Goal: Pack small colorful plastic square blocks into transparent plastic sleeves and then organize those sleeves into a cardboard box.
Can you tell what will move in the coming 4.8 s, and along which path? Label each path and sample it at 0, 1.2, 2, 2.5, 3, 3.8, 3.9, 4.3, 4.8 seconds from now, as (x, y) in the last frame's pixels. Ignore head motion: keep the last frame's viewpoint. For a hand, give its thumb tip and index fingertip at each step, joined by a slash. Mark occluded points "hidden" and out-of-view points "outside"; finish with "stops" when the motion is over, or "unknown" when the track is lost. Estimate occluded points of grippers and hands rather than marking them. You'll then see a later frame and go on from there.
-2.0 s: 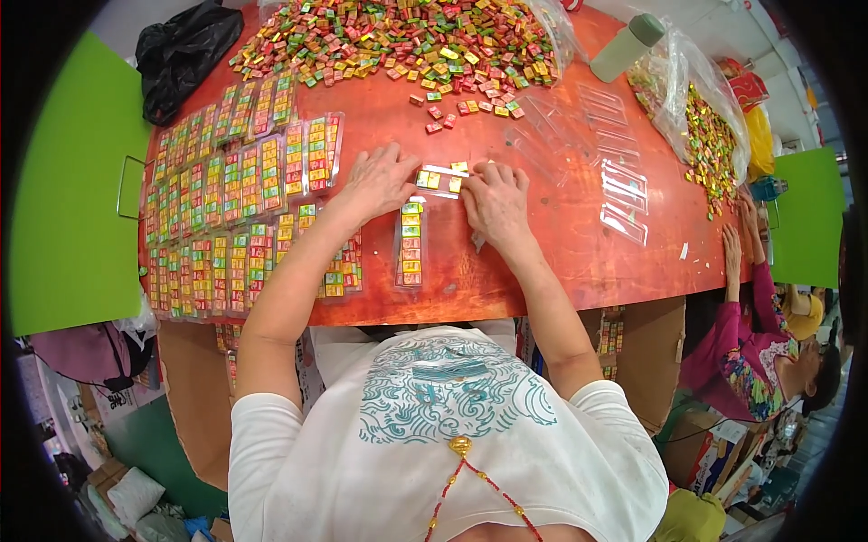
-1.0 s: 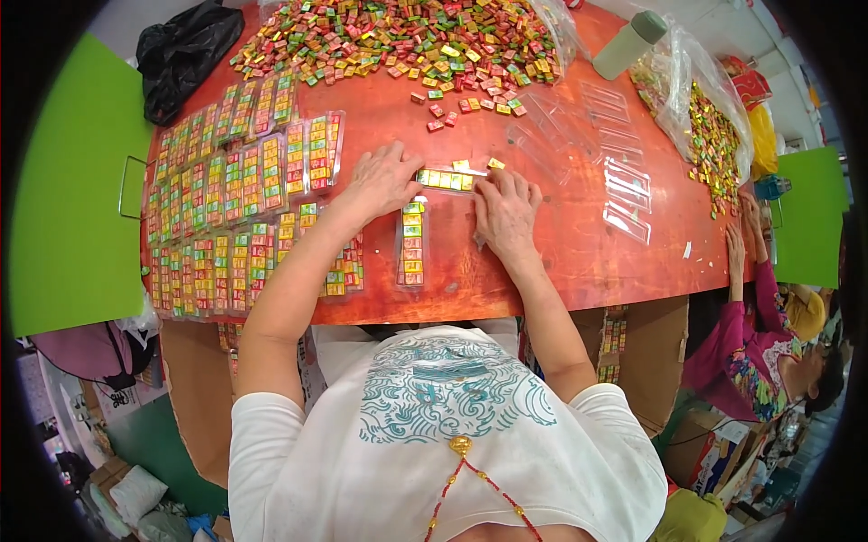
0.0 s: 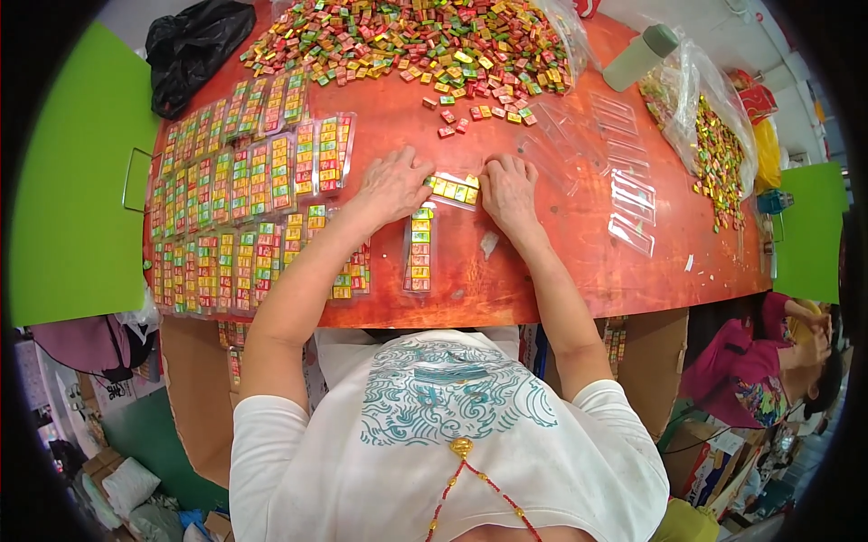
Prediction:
clear plastic sleeve with colorful blocks: (446, 187) (446, 173) (439, 174) (449, 172) (455, 153) stops
small yellow block: (472, 180) (474, 171) (466, 162) (480, 164) (494, 149) hidden hidden hidden (475, 153)
left hand: (425, 189)/(424, 172) (411, 189)/(431, 158) (431, 186)/(415, 161) (435, 182)/(428, 155) (442, 159)/(430, 139) stops
right hand: (482, 176)/(485, 173) (476, 181)/(485, 171) (484, 172)/(475, 162) (495, 171)/(489, 161) (499, 154)/(503, 150) (501, 148)/(501, 144) (504, 154)/(505, 150) (498, 178)/(503, 170) (487, 159)/(484, 144)

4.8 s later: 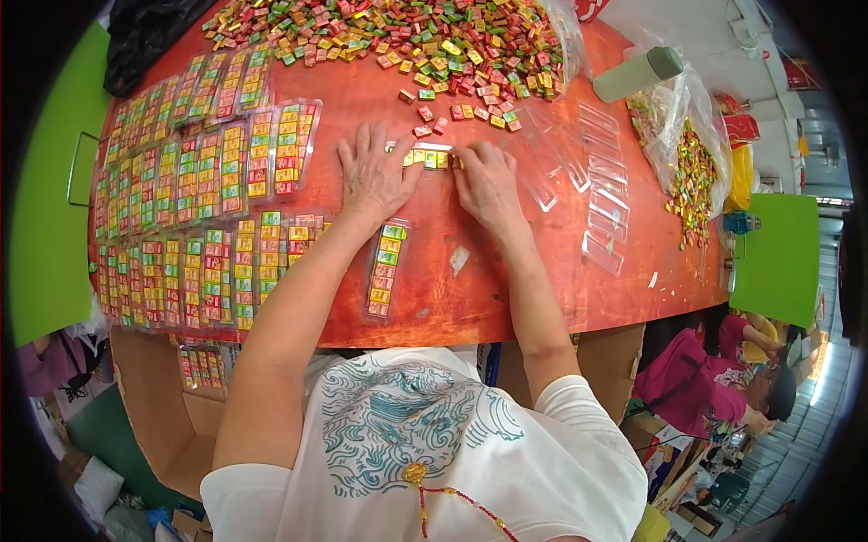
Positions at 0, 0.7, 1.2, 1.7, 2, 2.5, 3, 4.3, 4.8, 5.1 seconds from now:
clear plastic sleeve with colorful blocks: (426, 157) (426, 161) (427, 158) (430, 158) (433, 157) (425, 150) (414, 170) (294, 141) stops
clear plastic sleeve: hidden hidden hidden hidden hidden hidden hidden (489, 205) (470, 176) (470, 176)
small yellow block: (453, 160) (453, 162) (453, 162) (453, 162) (453, 162) (454, 161) (451, 186) hidden hidden hidden
small yellow block: (480, 192) (487, 202) hidden hidden hidden hidden hidden hidden (462, 214) (463, 198)
small red block: hidden hidden hidden hidden hidden hidden hidden (409, 100) (407, 97) (393, 127)
left hand: (415, 166)/(408, 137) (418, 169)/(411, 139) (416, 165)/(409, 138) (415, 165)/(409, 136) (417, 164)/(408, 133) (409, 164)/(413, 139) (396, 190)/(392, 165) (397, 168)/(396, 139) (384, 107)/(399, 88) (378, 127)/(383, 119)
right hand: (464, 166)/(463, 149) (465, 124)/(465, 108) (469, 171)/(469, 153) (478, 173)/(476, 158) (480, 201)/(482, 188) (484, 195)/(485, 183) (480, 193)/(481, 181) (455, 201)/(456, 189) (467, 219)/(471, 209) (468, 203)/(473, 196)

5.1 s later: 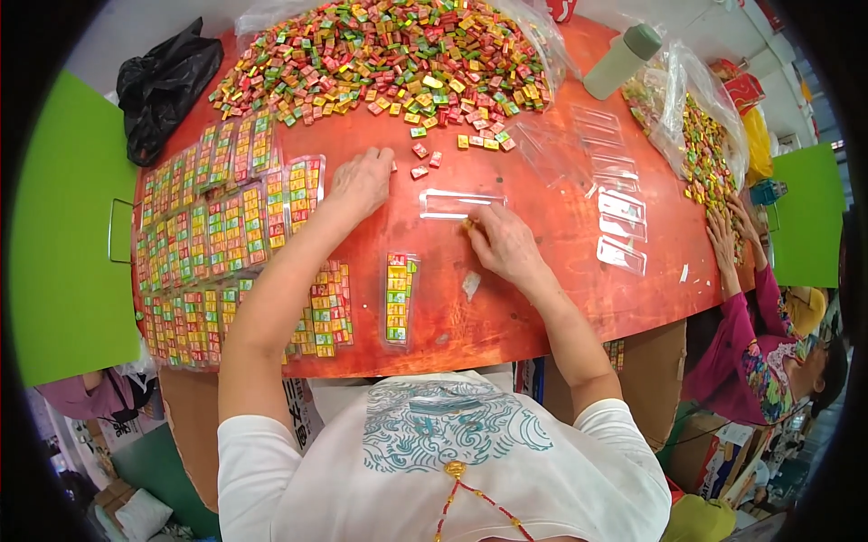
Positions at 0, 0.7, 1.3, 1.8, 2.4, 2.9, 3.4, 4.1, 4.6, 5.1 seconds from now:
small yellow block: (469, 224) (456, 170) (442, 173) (431, 177) (438, 180) (437, 182) (436, 185) stops
small green block: (418, 133) (418, 133) (418, 133) (418, 133) (402, 141) (406, 181) hidden hidden hidden hidden
small red block: (393, 167) (406, 174) (408, 182) (410, 183) (411, 183) (416, 182) hidden hidden hidden hidden
small yellow block: (462, 141) (462, 141) (462, 141) (462, 141) (453, 162) (445, 180) (447, 182) stops
left hand: (381, 169)/(384, 160) (394, 178)/(392, 160) (403, 187)/(406, 170) (421, 191)/(420, 169) (396, 148)/(394, 137) (408, 190)/(393, 177) (411, 196)/(422, 165) (412, 198)/(421, 168) (413, 199)/(422, 168) (415, 197)/(416, 173)
right hand: (474, 227)/(478, 219) (459, 180)/(465, 172) (442, 180)/(439, 167) (438, 181)/(446, 175) (464, 171)/(468, 164) (451, 186)/(449, 174) (444, 184)/(445, 176) (466, 161)/(471, 152) (471, 161)/(474, 154) (467, 175)/(470, 171)

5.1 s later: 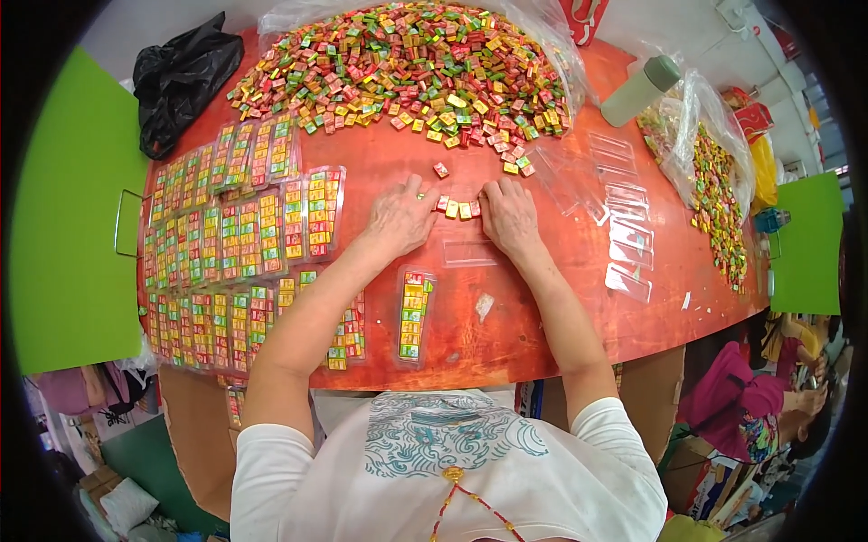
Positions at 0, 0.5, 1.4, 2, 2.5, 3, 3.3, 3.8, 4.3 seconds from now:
left hand: (433, 216)/(436, 192) (432, 215)/(432, 195) (434, 219)/(436, 192) (437, 221)/(432, 193) (423, 213)/(416, 193) (432, 217)/(439, 195) (434, 217)/(433, 196) (449, 214)/(449, 193) (434, 222)/(442, 187)
right hand: (485, 197)/(488, 194) (473, 204)/(481, 198) (466, 223)/(473, 201) (468, 223)/(473, 197) (447, 217)/(447, 195) (456, 215)/(462, 196) (459, 209)/(471, 191) (472, 213)/(471, 195) (479, 224)/(484, 208)

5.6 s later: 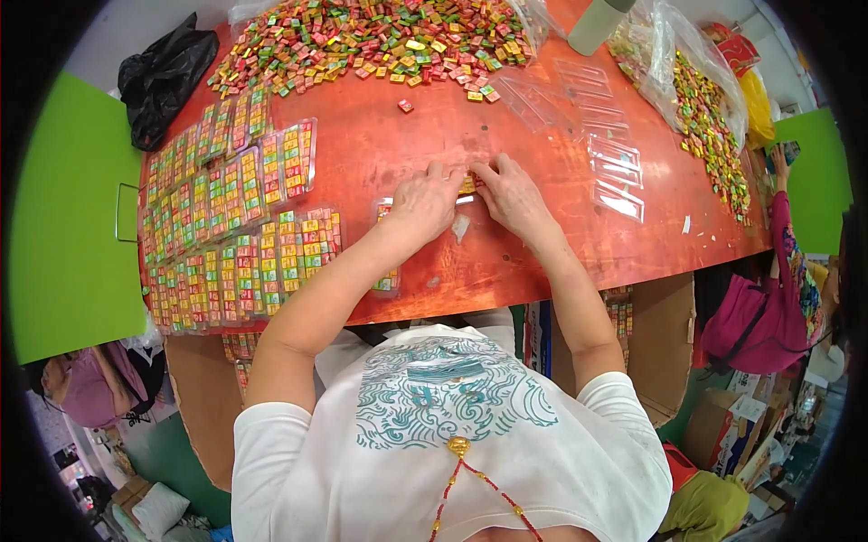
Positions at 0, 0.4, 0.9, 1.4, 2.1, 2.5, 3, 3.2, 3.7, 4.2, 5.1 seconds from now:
clear plastic sleeve: (464, 188) (464, 192) (460, 195) (475, 189) (488, 183) (474, 187) (473, 184) (470, 185) (470, 186) (474, 186) (480, 183)
small red block: (406, 106) (406, 106) (406, 106) (405, 107) (466, 158) (510, 200) (505, 171) hidden hidden hidden (496, 171)
left hand: (451, 196)/(451, 180) (445, 207)/(450, 178) (430, 211)/(431, 169) (417, 137)/(415, 103) (486, 184)/(495, 164) (503, 206)/(507, 176) (477, 211)/(488, 183) (478, 211)/(488, 184) (480, 212)/(487, 185) (475, 209)/(486, 186) (466, 204)/(482, 179)
right hand: (482, 186)/(475, 166) (496, 188)/(489, 172) (475, 204)/(471, 180) (459, 232)/(457, 198) (479, 210)/(487, 186) (507, 207)/(508, 191) (511, 176)/(511, 166) stops

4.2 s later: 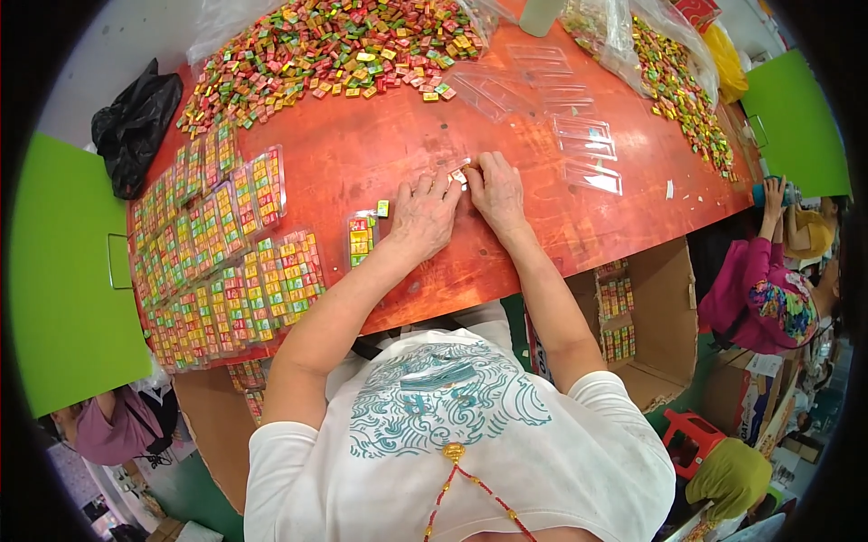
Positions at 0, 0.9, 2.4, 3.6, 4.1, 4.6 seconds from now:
clear plastic sleeve: (438, 186) (442, 181) (262, 192) stops
clear plastic sleeve with colorful blocks: (361, 245) (361, 245) (361, 245) (338, 255) (324, 159) (300, 155)
left hand: (448, 208)/(455, 184) (438, 204)/(450, 178) (285, 115)/(278, 98) (383, 271)/(363, 224) (345, 181)/(326, 144) (310, 165)/(285, 143)

